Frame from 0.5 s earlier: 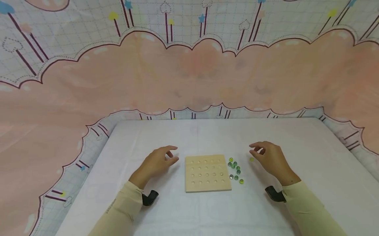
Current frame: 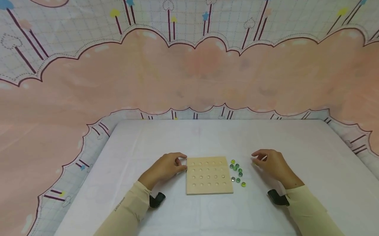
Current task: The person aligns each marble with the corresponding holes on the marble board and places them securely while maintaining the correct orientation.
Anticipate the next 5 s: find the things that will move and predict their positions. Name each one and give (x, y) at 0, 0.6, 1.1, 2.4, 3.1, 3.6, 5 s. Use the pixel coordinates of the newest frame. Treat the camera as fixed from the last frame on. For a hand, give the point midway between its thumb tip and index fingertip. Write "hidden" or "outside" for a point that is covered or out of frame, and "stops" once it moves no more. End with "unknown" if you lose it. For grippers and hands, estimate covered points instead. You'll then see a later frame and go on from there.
yellow glass marble: (255, 161) (254, 161) (254, 161) (250, 160) (243, 165) (236, 170) (225, 183)
right hand: (247, 159) (251, 162) (251, 163) (245, 162) (238, 165) (231, 172) (222, 183)

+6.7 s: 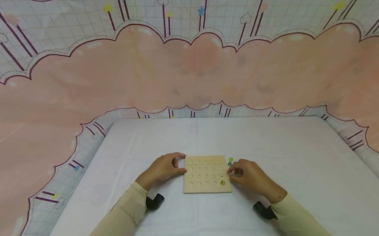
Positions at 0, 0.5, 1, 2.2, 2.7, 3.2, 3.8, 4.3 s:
clear silvery marble: (231, 177) (231, 177) (232, 177) (231, 173) (227, 171) (225, 170) (222, 173) (222, 175)

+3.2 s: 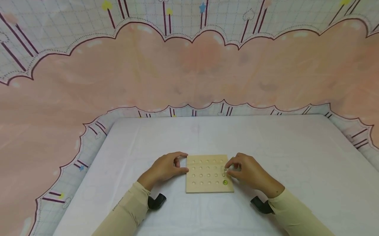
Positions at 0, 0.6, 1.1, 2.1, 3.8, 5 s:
right hand: (223, 171) (221, 174) (220, 175) (228, 169) (237, 168) (234, 164)

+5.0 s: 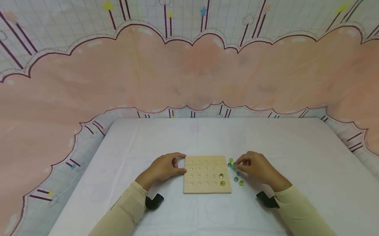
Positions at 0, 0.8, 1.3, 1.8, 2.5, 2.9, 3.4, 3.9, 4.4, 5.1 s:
green glass marble: (236, 165) (224, 166) (222, 167) stops
right hand: (232, 166) (220, 166) (217, 169) (216, 170) (224, 166) (229, 164) stops

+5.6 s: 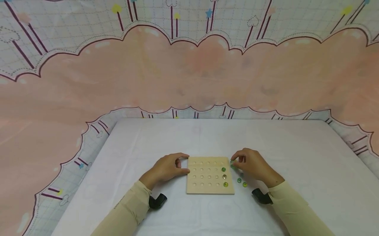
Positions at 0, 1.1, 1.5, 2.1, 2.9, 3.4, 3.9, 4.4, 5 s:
green glass marble: (232, 161) (222, 162) stops
green glass marble: (236, 168) (236, 168) (236, 168) (236, 168) (236, 168) (237, 168) (237, 168) (236, 167) (226, 170)
right hand: (228, 163) (219, 164) (218, 164) (225, 161) (232, 168) (233, 169) (233, 169) (231, 168) (222, 172)

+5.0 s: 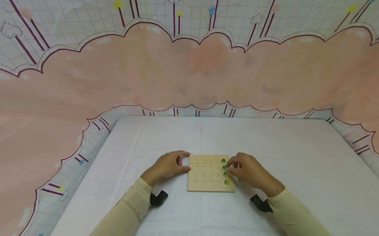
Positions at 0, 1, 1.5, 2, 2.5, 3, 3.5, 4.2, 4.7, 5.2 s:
green glass marble: (227, 168) (219, 180) stops
right hand: (223, 170) (216, 181) (215, 183) (218, 179) (227, 169) (231, 165) (231, 165) (232, 166) (231, 167) (229, 167)

